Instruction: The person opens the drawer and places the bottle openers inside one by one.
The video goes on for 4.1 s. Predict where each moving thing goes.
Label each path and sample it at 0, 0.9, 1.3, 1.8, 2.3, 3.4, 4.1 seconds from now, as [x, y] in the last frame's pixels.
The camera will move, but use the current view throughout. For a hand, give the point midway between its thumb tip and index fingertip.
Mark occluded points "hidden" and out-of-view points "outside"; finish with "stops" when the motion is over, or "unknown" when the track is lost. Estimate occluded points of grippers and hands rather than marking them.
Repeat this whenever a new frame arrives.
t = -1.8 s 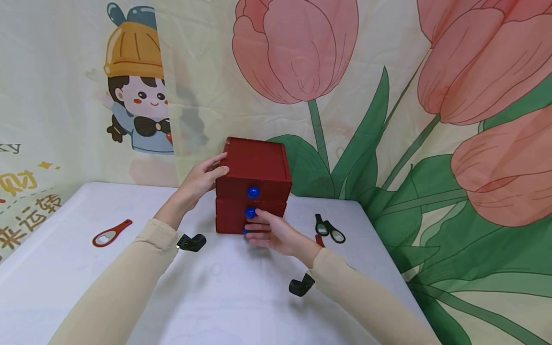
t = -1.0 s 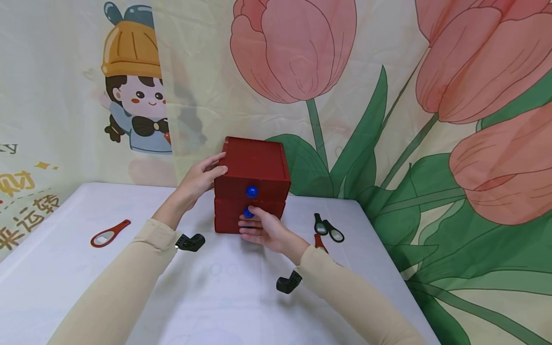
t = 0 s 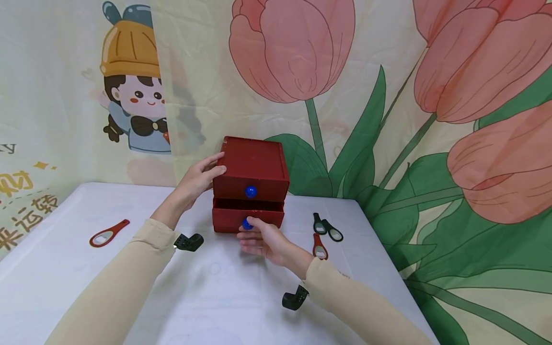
middle red drawer with blue knob: [248, 218] [248, 222] [248, 225] [247, 228] stops
right hand: [241, 224] [241, 237] [240, 242] [239, 249] [240, 251] [257, 259] [309, 245]

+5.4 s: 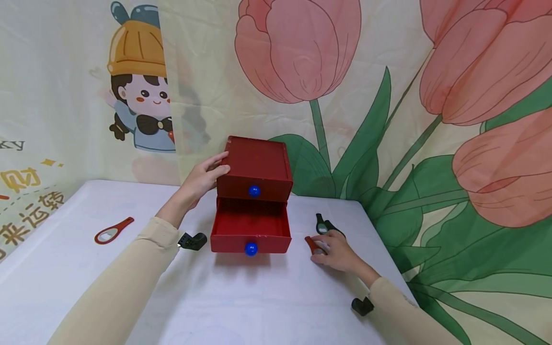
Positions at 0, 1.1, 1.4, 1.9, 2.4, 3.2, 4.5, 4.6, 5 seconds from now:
red bottle opener: [315, 246] [315, 249] [316, 242] [313, 225] [292, 218] [256, 222] [234, 229] stops
right hand: [310, 250] [311, 253] [312, 245] [308, 228] [286, 221] [253, 224] [229, 233] [230, 232] [247, 226]

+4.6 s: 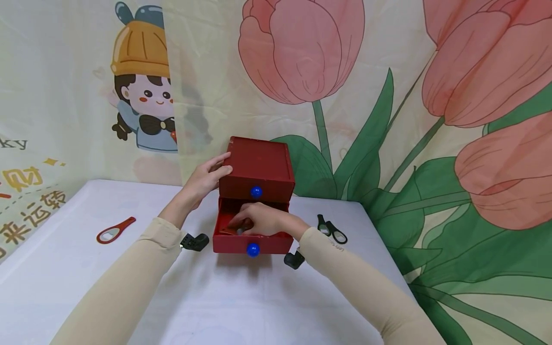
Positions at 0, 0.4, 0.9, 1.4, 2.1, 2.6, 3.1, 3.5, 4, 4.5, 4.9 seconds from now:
black bottle opener: [336, 233] [336, 233] [336, 233] [336, 233] [336, 232] [337, 229] [337, 228] [339, 227] [339, 223] [331, 216] [320, 214]
right hand: [232, 233] [249, 226] [294, 215] [325, 219] [332, 228] [332, 231] [334, 233] [337, 230] [335, 225] [327, 220] [317, 218]

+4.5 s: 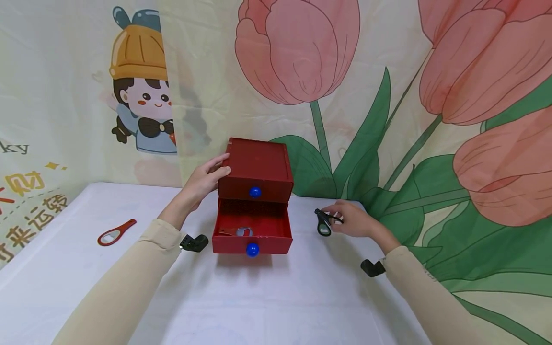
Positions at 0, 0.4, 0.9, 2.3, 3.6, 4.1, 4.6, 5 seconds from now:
black bottle opener: [329, 216] [318, 214] [298, 212] [260, 226] [257, 229] stops
right hand: [326, 219] [315, 218] [294, 217] [258, 231] [265, 225] [286, 219] [298, 225] [297, 240]

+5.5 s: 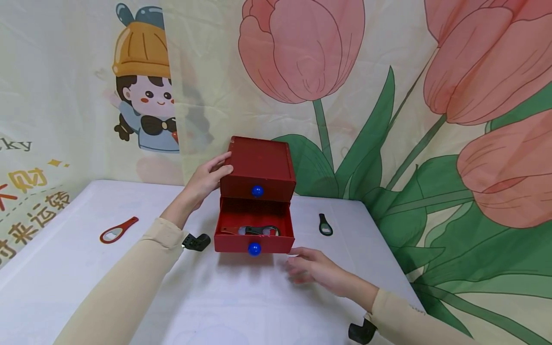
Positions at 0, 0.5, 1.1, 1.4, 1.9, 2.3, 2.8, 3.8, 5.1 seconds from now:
middle red drawer with blue knob: [254, 231] [254, 231] [254, 231] [254, 231] [254, 229] [252, 227] [255, 222] [254, 214] [255, 208]
right hand: [285, 258] [264, 260] [251, 253] [249, 250] [247, 245] [245, 241] [248, 233] [249, 216] [249, 211]

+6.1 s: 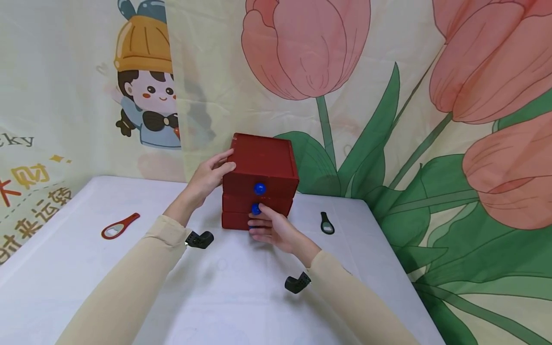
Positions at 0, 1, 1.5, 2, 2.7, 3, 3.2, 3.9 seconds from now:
bottom red drawer with blue knob: [247, 222] [247, 222] [253, 224] [253, 224] [252, 225] [253, 226] [253, 227] [253, 232]
right hand: [252, 212] [257, 226] [249, 228] [248, 227] [248, 230] [248, 232] [247, 233] [246, 243]

